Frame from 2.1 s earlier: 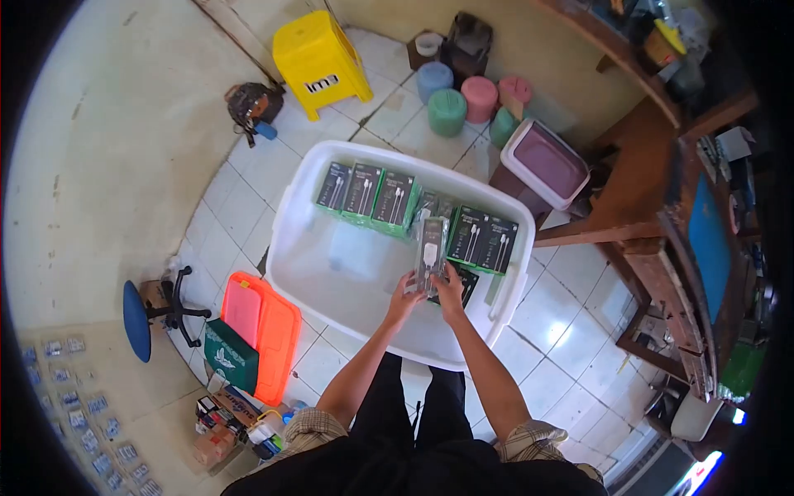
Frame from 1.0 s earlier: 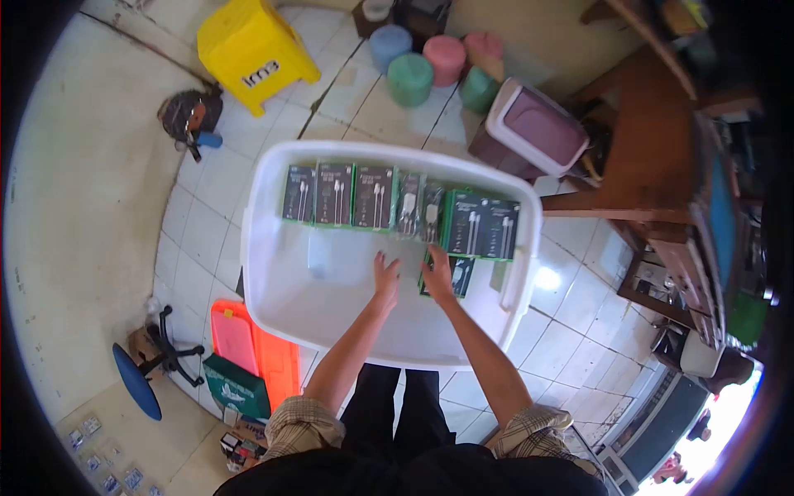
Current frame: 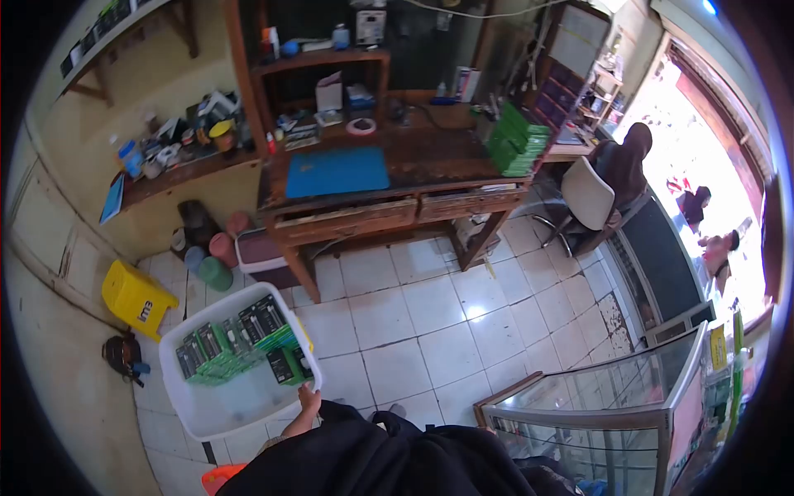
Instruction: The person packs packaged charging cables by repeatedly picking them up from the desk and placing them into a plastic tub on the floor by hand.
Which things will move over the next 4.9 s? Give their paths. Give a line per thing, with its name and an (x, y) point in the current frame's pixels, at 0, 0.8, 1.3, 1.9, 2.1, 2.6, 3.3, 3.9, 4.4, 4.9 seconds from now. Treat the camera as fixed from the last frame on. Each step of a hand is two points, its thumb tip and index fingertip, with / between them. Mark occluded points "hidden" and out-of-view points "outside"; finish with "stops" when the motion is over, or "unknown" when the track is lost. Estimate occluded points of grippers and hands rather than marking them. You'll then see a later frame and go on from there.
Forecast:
black and green cable package: (526, 118) (526, 118) (520, 112) (521, 111) (512, 132) (384, 282) (234, 387) (186, 402) (222, 382) (264, 380)
left hand: (319, 390)/(308, 382) (502, 181)/(503, 175) (521, 114)/(508, 110) (519, 129)/(506, 116) (503, 150)/(485, 136) (378, 307)/(340, 315) (248, 404)/(231, 406) (191, 423)/(187, 420) (225, 402)/(221, 398) (263, 395)/(263, 390)
right hand: (474, 431)/(477, 430) (545, 180)/(550, 170) (530, 118)/(531, 110) (533, 127)/(542, 112) (519, 129)/(530, 105) (396, 281)/(386, 260) (236, 377)/(239, 372) (197, 404)/(201, 397) (235, 395)/(241, 386) (275, 391)/(277, 391)

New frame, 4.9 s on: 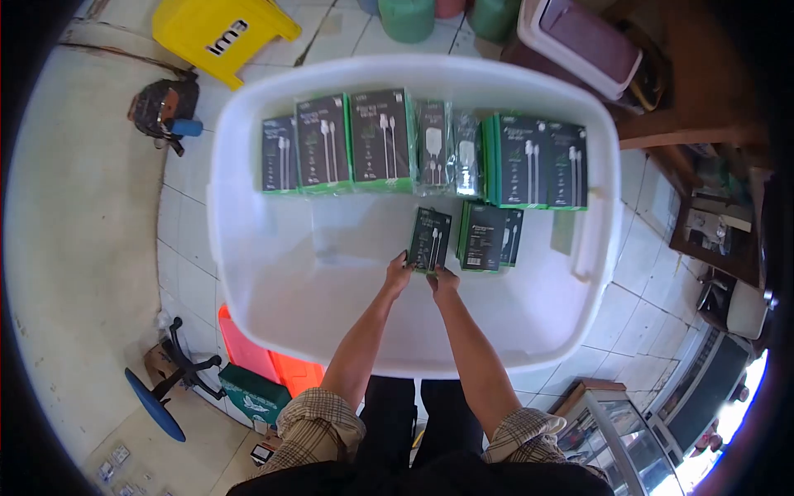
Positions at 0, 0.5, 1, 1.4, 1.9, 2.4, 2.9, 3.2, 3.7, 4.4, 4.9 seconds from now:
black and green cable package: (429, 241) (443, 228) (440, 222) stops
left hand: (410, 263)/(411, 253) (425, 251)/(419, 237) (416, 298)/(386, 273) (365, 381)/(339, 336) (482, 396)/(443, 374) (665, 337)/(654, 313) unknown
right hand: (434, 266)/(435, 264) (439, 258)/(438, 256) (477, 312)/(469, 307) (575, 430)/(568, 413) (542, 441)/(539, 436) (651, 417)/(643, 408) unknown

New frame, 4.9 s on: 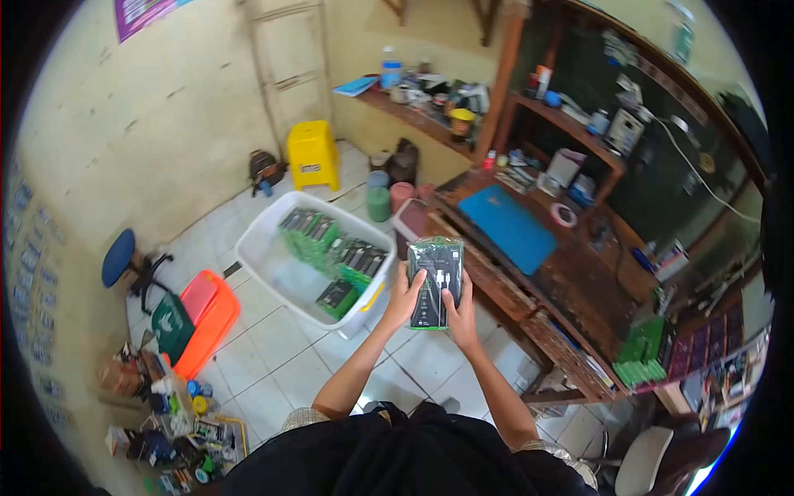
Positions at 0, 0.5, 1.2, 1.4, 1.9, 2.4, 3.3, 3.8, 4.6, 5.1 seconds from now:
black and green cable package: (434, 284) (326, 251) (298, 231) (299, 249) (320, 293) (330, 296) stops
left hand: (423, 271)/(417, 267) (310, 245)/(308, 243) (285, 232)/(285, 236) (289, 249)/(289, 251) (308, 294)/(310, 288) (319, 303)/(322, 291) (293, 274)/(297, 268) (306, 328)/(308, 322) (588, 333)/(593, 326) (650, 348)/(651, 335)
right hand: (445, 291)/(462, 269) (335, 249)/(347, 236) (301, 246)/(314, 237) (296, 266)/(309, 261) (314, 307)/(321, 310) (322, 311)/(328, 313) (339, 327)/(347, 330) (346, 472)/(349, 479) (616, 391)/(632, 391) (665, 359)/(677, 353)

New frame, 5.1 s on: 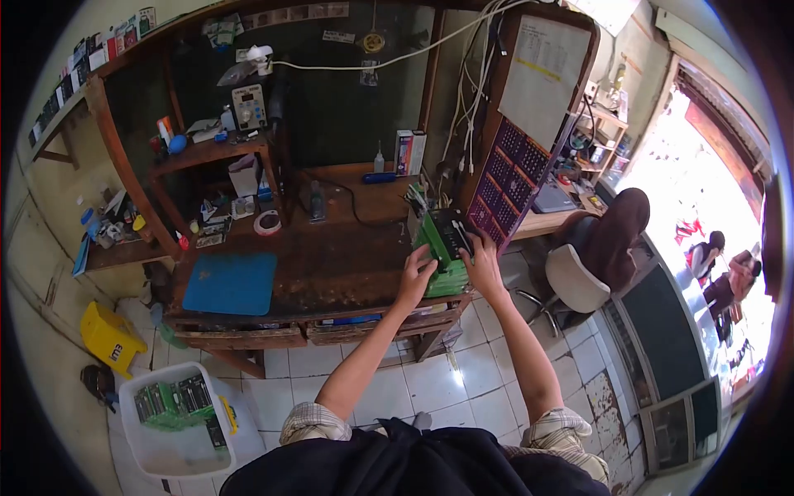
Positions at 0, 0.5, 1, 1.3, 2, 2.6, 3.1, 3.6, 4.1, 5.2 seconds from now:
black and green cable package: (449, 236) (437, 230) (333, 297) (238, 376) (152, 445) (112, 425) (129, 422) (174, 440) (208, 438) (213, 436)
left hand: (433, 262)/(425, 247) (443, 254)/(426, 238) (334, 338)/(313, 318) (237, 416)/(203, 401) (149, 457)/(132, 453) (107, 432)/(102, 429) (121, 427)/(117, 419) (174, 455)/(165, 442) (208, 452)/(202, 442) (167, 456)/(163, 446)
right hand: (464, 251)/(472, 234) (460, 252)/(465, 231) (342, 304)/(347, 264) (240, 391)/(233, 363) (147, 444)/(137, 425) (119, 428)/(109, 404) (139, 433)/(137, 420) (183, 452)/(187, 445) (215, 449)/(219, 448) (205, 461)/(209, 460)

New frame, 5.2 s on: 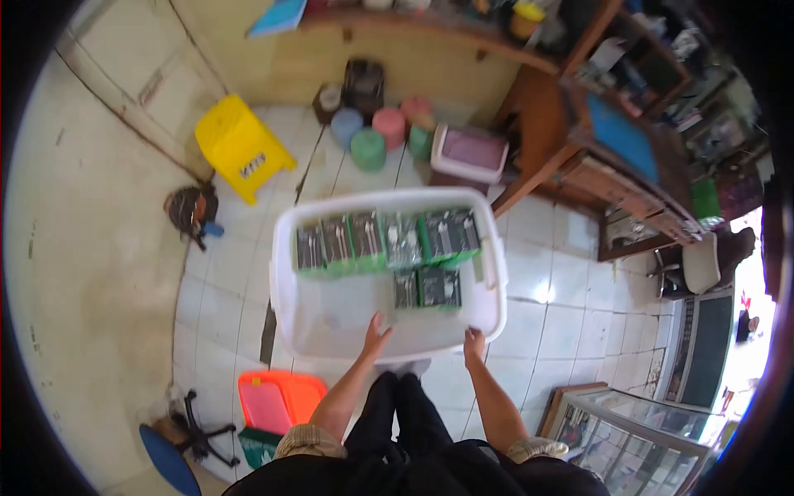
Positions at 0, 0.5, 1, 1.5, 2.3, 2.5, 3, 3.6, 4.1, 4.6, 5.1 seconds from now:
black and green cable package: (714, 200) (714, 200) (714, 200) (714, 200) (714, 200) (713, 200) (720, 204) (699, 221) (660, 306) (565, 330) (464, 306)
left hand: (393, 329)/(379, 311) (366, 388)/(361, 378) (470, 381)/(465, 370) (536, 334)/(530, 327) (719, 217)/(719, 209) (720, 211)/(720, 199) (725, 212)/(726, 200) (713, 228)/(708, 212) (669, 314)/(658, 318) (584, 347)/(547, 358) (480, 333)/(438, 331)
right hand: (467, 330)/(469, 328) (511, 432)/(510, 434) (569, 423)/(565, 423) (613, 379)/(611, 379) (726, 224)/(723, 226) (720, 215)/(714, 216) (726, 224)/(724, 226) (704, 238)/(701, 235) (676, 302)/(669, 274) (584, 320)/(569, 295) (488, 304)/(473, 278)

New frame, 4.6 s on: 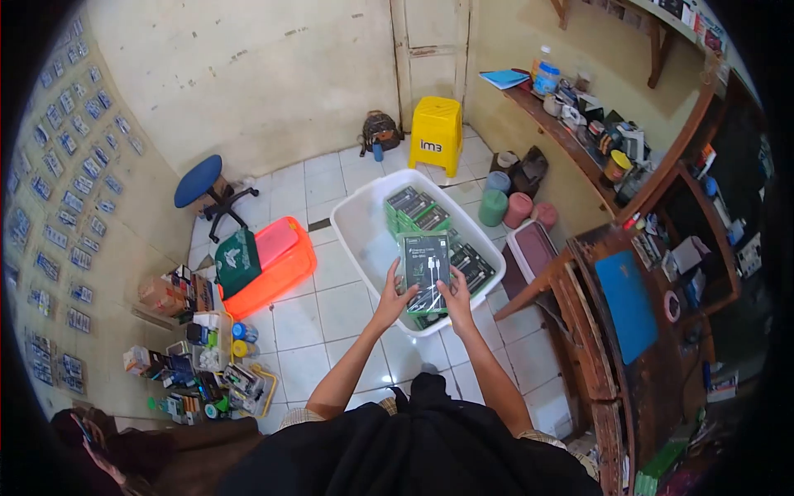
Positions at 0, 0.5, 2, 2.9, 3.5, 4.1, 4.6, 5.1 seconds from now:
black and green cable package: (424, 273) (410, 228) (416, 279) (414, 283) (414, 283) (414, 283) hidden hidden
left hand: (418, 287)/(398, 259) (398, 237)/(389, 220) (405, 280)/(412, 269) (346, 263)/(351, 252) (374, 347)/(379, 339) (506, 405)/(511, 401) (664, 461)/(669, 453) (669, 464)/(675, 449)
right hand: (438, 283)/(450, 266) (418, 236)/(429, 228) (407, 281)/(421, 286) (378, 388)/(382, 390) (389, 465)/(389, 466) outside unknown

